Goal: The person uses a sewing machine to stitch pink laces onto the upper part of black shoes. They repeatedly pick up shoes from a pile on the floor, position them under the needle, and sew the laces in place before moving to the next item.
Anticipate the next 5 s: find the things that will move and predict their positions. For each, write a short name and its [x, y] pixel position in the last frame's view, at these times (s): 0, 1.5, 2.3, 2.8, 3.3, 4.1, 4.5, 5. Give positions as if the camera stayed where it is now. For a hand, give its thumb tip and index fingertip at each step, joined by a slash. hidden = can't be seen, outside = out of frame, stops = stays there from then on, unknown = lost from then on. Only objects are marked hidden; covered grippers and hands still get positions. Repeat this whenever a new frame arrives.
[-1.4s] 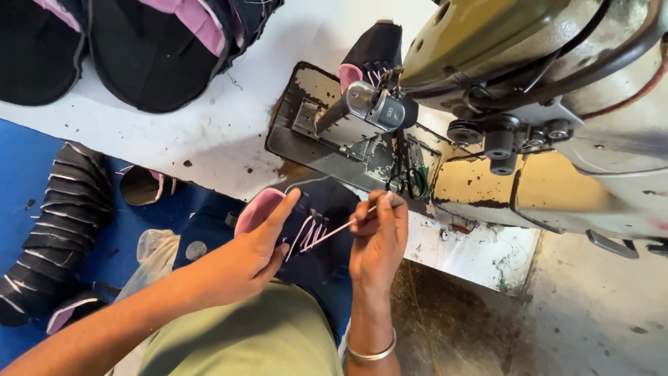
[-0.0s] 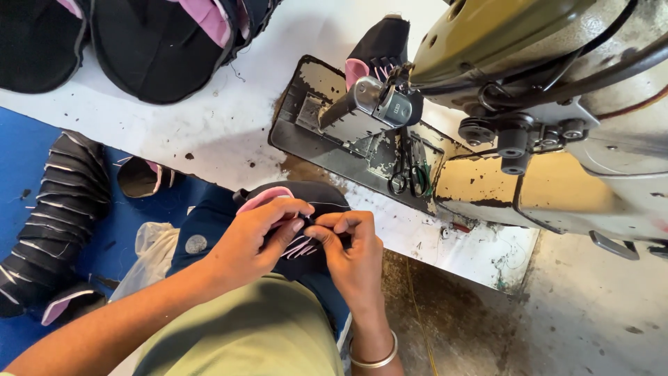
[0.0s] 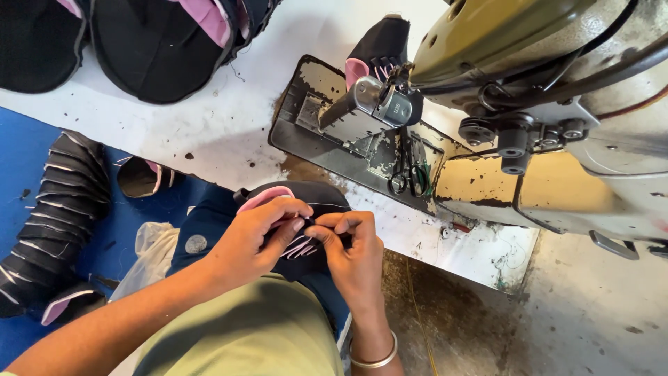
black shoe upper with pink laces and lining: [297, 225] [302, 275] [337, 260] [363, 154] [362, 151] [364, 147] [364, 151] [368, 144]
left hand: [298, 224]/[305, 213] [304, 245]/[312, 202] [337, 233]/[332, 202] [370, 106]/[373, 75] [363, 104]/[363, 89] [367, 98]/[367, 87] [365, 96]/[366, 86] [369, 93]/[371, 84]
right hand: [319, 226]/[341, 224] [323, 249]/[322, 236] [360, 230]/[369, 225] [390, 114]/[391, 109] [392, 108]/[394, 92] [559, 200]/[596, 214] [530, 210]/[564, 228] outside

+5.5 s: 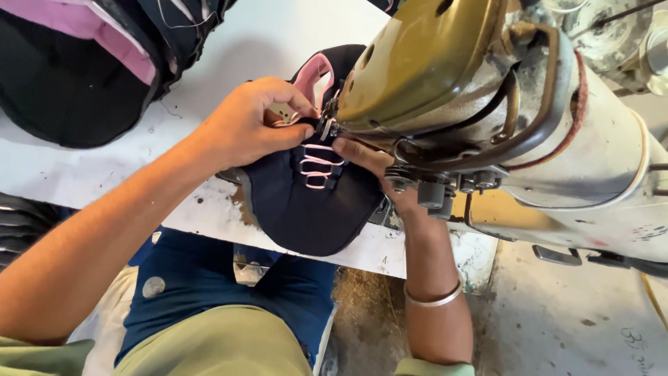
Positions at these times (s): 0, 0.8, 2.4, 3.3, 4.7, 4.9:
right hand: [344, 142]/[352, 126] [342, 145]/[339, 129] unknown

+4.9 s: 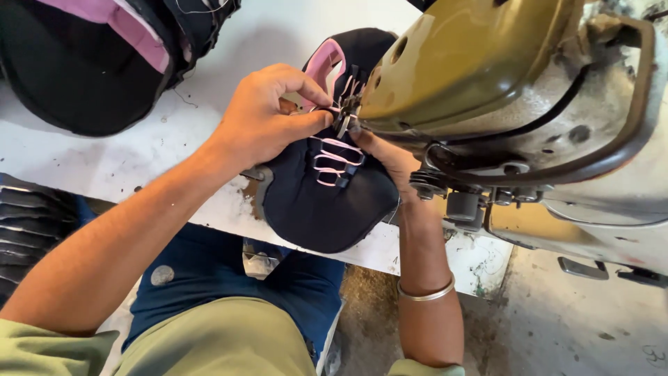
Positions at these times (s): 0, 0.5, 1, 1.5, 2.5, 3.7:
black shoe upper with pink laces and lining: [329, 180] [323, 181] [327, 178] [327, 178] [303, 182] [344, 173]
black shoe upper with pink laces and lining: [344, 65] [344, 65] [344, 65] [344, 65] [361, 21] hidden
left hand: [325, 118]/[324, 105] [316, 120]/[317, 107] [320, 115]/[320, 104] [319, 114]/[319, 103] [363, 54]/[368, 10] [319, 143]/[298, 74]
right hand: [359, 133]/[356, 120] [517, 236]/[554, 254] [521, 231]/[554, 251] [524, 231]/[558, 252] [380, 205]/[381, 205] outside

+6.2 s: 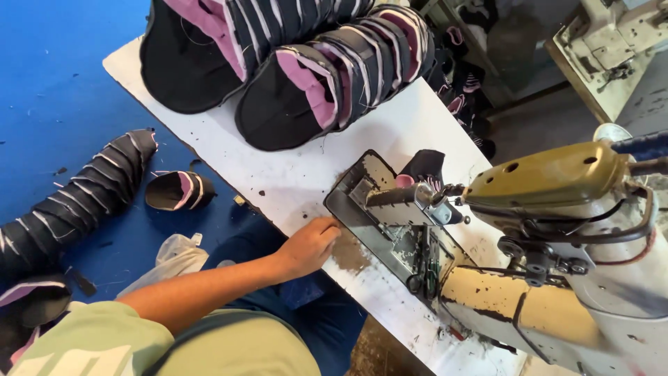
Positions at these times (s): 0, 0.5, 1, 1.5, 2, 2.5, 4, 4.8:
black shoe upper with pink laces and lining: [193, 52] [193, 52] [169, 63] [309, 252] [318, 256] [313, 268] [338, 288] [330, 302]
left hand: [330, 244]/[336, 234] [268, 112]/[245, 90] [245, 87]/[216, 37] [269, 257]/[258, 241] [306, 277]/[320, 238] [295, 295]/[322, 262] [318, 304]/[331, 275] [303, 310]/[324, 285]

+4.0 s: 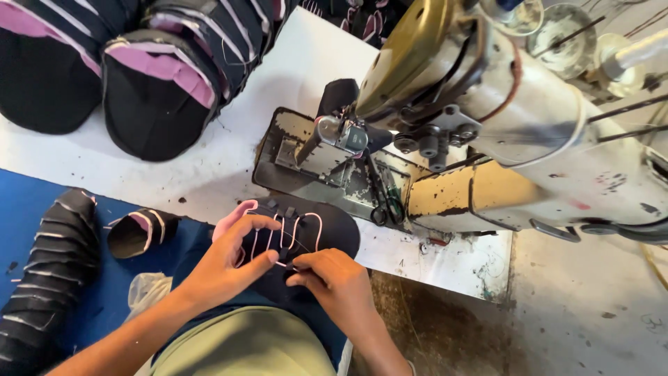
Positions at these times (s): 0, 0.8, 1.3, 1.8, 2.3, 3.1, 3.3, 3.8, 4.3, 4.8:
black shoe upper with pink laces and lining: [290, 238] [287, 256] [273, 237] [267, 233] [269, 233] [283, 232] [285, 232] [281, 238] [282, 237] [289, 227]
left hand: [274, 260]/[275, 229] [265, 273]/[274, 242] [271, 249]/[267, 228] [276, 260]/[280, 231] [254, 270]/[259, 224] [269, 274]/[275, 236] [270, 273]/[275, 234] [261, 263]/[268, 214] [271, 259]/[270, 209] [269, 243]/[269, 213]
right hand: [291, 278]/[299, 262] [403, 232]/[391, 236] [303, 248]/[304, 240] [295, 245]/[302, 230] [401, 214]/[397, 211] [296, 264]/[293, 258] [292, 267]/[286, 257] [272, 265]/[277, 254] [378, 221]/[371, 220] [300, 236]/[297, 232]

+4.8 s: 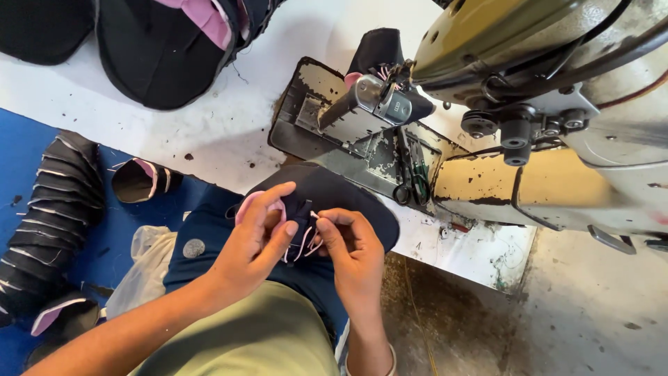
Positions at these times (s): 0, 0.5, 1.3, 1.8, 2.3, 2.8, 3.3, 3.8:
black shoe upper with pink laces and lining: [315, 214] [310, 218] [299, 233] [299, 257] [300, 300] [305, 340] [299, 364] [306, 350]
left hand: [290, 228]/[292, 194] [290, 235]/[307, 206] [295, 237]/[304, 223] [309, 248]/[305, 222] [294, 265]/[331, 233] [297, 287]/[329, 265] [317, 318]/[333, 294] [324, 321]/[342, 303]
right hand: [326, 224]/[323, 218] [320, 222]/[322, 219] [319, 238]/[336, 239] [318, 241]/[321, 231] [340, 263]/[336, 254] [337, 300]/[341, 281] [334, 327]/[340, 315] [344, 323]/[336, 293]

